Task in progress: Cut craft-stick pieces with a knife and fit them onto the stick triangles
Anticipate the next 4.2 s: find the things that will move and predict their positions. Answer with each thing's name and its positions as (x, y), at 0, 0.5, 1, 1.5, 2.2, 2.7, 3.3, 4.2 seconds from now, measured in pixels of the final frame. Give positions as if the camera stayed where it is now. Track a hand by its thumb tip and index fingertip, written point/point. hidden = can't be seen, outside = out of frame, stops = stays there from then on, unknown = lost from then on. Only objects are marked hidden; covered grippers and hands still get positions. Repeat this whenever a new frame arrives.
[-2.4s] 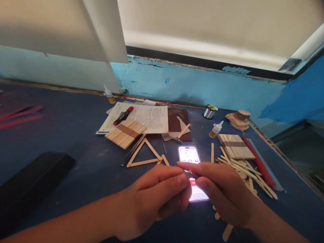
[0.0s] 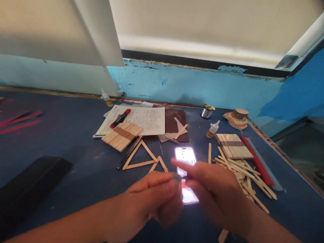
craft knife with dark red handle: (183, 178) (185, 181) (180, 181) (192, 177) (206, 172) (202, 171) (206, 163) (184, 179)
short cut craft-stick piece: hidden (176, 176) (176, 176) (183, 184) (176, 174) (177, 175) (180, 175) (178, 173)
left hand: (189, 171)/(184, 196) (177, 177)/(166, 201) (177, 177)/(165, 202) (182, 187)/(174, 209) (172, 179)/(184, 173) (172, 173)/(178, 175) (182, 179)/(183, 183) (180, 173)/(189, 192)
right hand: (187, 178)/(174, 158) (188, 194)/(172, 168) (184, 191)/(170, 165) (193, 167)/(182, 164) (180, 180)/(183, 181) (178, 179)/(182, 182) (185, 168)/(187, 171) (187, 189)/(171, 165)

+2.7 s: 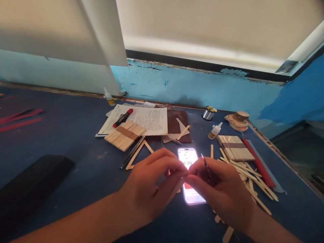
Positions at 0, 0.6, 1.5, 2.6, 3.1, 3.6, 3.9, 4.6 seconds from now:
craft knife with dark red handle: (209, 172) (213, 164) (193, 179) (193, 178) (187, 144) (196, 187) (195, 185) (193, 152)
short cut craft-stick piece: (184, 176) (187, 176) (187, 174) (187, 173) (192, 193) (188, 182) (186, 180) (190, 179)
left hand: (179, 174)/(186, 175) (190, 179)/(190, 183) (189, 174)/(199, 193) (188, 174)/(187, 197) (196, 189)/(170, 222) (196, 181)/(185, 209) (193, 180)/(181, 210) (194, 178)/(177, 206)
right hand: (186, 180)/(189, 183) (193, 169)/(193, 172) (195, 190)/(180, 165) (196, 187)/(180, 165) (202, 156)/(190, 145) (198, 202)/(182, 168) (196, 199)/(181, 167) (202, 163)/(190, 153)

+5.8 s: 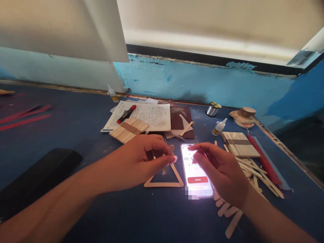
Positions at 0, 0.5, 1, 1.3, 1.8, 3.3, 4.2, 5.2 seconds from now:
craft knife with dark red handle: (204, 153) (205, 155) (203, 156) (202, 158) (203, 160) (200, 160) (208, 156) (204, 150)
short cut craft-stick piece: (172, 151) (160, 161) (159, 162) (159, 165) (158, 166) (160, 170) stops
left hand: (175, 160)/(171, 166) (159, 168)/(149, 178) (157, 169)/(147, 178) (156, 171)/(147, 181) (156, 170)/(147, 181) (157, 175)/(149, 185) stops
right hand: (195, 156)/(190, 153) (194, 155)/(189, 154) (193, 156)/(187, 157) (193, 157)/(187, 157) (192, 159)/(186, 159) (190, 161)/(185, 159) (196, 171)/(195, 155) (195, 158)/(198, 139)

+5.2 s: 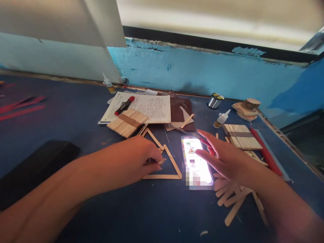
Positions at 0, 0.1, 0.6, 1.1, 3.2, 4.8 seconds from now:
right hand: (197, 151)/(199, 132) (196, 150)/(199, 131) (203, 143)/(202, 128) (215, 144)/(204, 134) (222, 185)/(223, 179) (217, 184)/(220, 177)

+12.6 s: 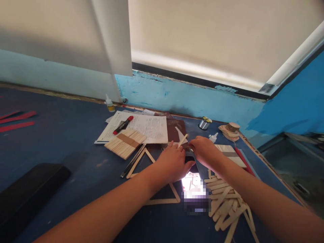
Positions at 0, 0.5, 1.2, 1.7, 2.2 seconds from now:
left hand: (196, 162)/(186, 154) (190, 158)/(185, 155) (189, 158)/(185, 159) (186, 157)/(184, 159) (183, 159)/(181, 160)

